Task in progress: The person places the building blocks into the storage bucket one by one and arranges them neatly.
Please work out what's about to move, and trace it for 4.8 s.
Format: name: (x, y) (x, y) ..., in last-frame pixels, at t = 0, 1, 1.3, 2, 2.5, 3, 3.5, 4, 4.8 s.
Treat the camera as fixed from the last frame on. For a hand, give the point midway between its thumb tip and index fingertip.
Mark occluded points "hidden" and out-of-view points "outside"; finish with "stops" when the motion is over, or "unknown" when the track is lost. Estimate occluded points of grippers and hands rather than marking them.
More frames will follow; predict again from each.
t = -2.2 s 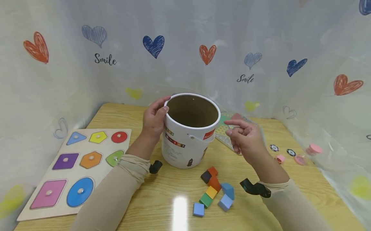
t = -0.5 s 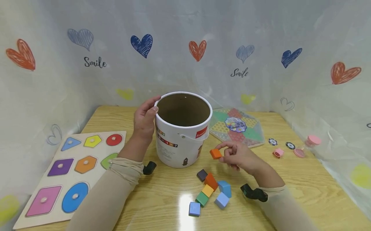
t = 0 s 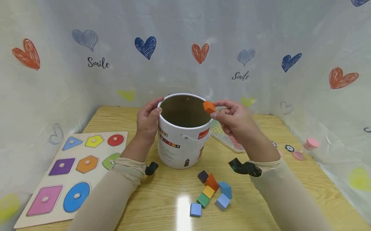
dark brown block: (203, 176) (203, 176) (203, 176) (204, 168) (209, 159) (214, 152) (221, 122) hidden hidden
right hand: (211, 112) (208, 166) (205, 174) (206, 169) (211, 161) (217, 152) (223, 125) (213, 116) (228, 176)

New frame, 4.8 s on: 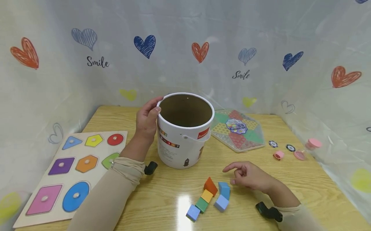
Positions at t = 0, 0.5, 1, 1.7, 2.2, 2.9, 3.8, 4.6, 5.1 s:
sky blue arch block: (224, 189) (225, 190) (224, 190) (225, 144) (204, 117) hidden hidden hidden hidden
orange triangular block: (210, 186) (210, 186) (210, 186) (210, 186) (210, 186) (210, 186) (205, 183) (208, 156) (208, 116)
right hand: (228, 176) (223, 192) (222, 191) (228, 147) (205, 119) (215, 138) (204, 185) (207, 155) (208, 117)

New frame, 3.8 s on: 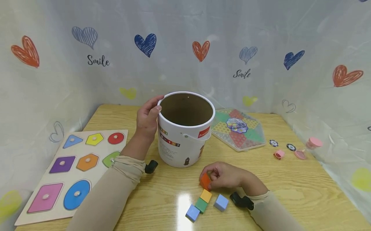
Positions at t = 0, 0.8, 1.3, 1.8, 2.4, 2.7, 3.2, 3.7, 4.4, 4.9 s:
orange triangular block: (206, 182) (208, 155) (208, 115) hidden hidden hidden hidden hidden hidden hidden
yellow block: (206, 196) (206, 196) (206, 196) (206, 196) (206, 196) (206, 196) (205, 195) (206, 168) (207, 121) (203, 120)
right hand: (204, 184) (208, 154) (209, 116) (209, 113) (206, 168) (204, 197) (204, 197) (206, 170) (206, 124) (204, 118)

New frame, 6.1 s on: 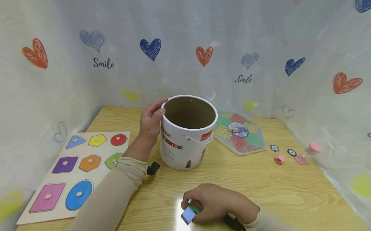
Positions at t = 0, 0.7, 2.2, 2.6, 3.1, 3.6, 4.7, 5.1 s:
light blue square block: (188, 216) (190, 183) (202, 120) hidden hidden hidden hidden hidden
green block: (197, 209) (197, 209) (197, 209) (197, 209) (197, 209) (200, 208) (203, 132) (210, 114)
right hand: (187, 215) (191, 185) (202, 124) (210, 120) (194, 198) (202, 206) (201, 139) (207, 123)

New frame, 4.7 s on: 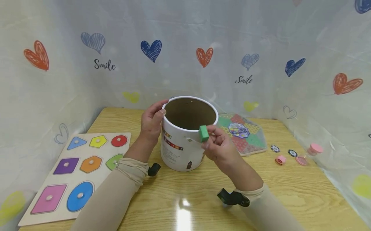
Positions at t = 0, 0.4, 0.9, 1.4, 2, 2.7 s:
green block: (203, 133) (210, 115) hidden hidden hidden hidden
light blue cube block: (225, 203) (225, 203) (225, 203) (225, 203) (229, 198) (218, 158)
right hand: (202, 140) (208, 124) (208, 122) (218, 157) (226, 202) (216, 160)

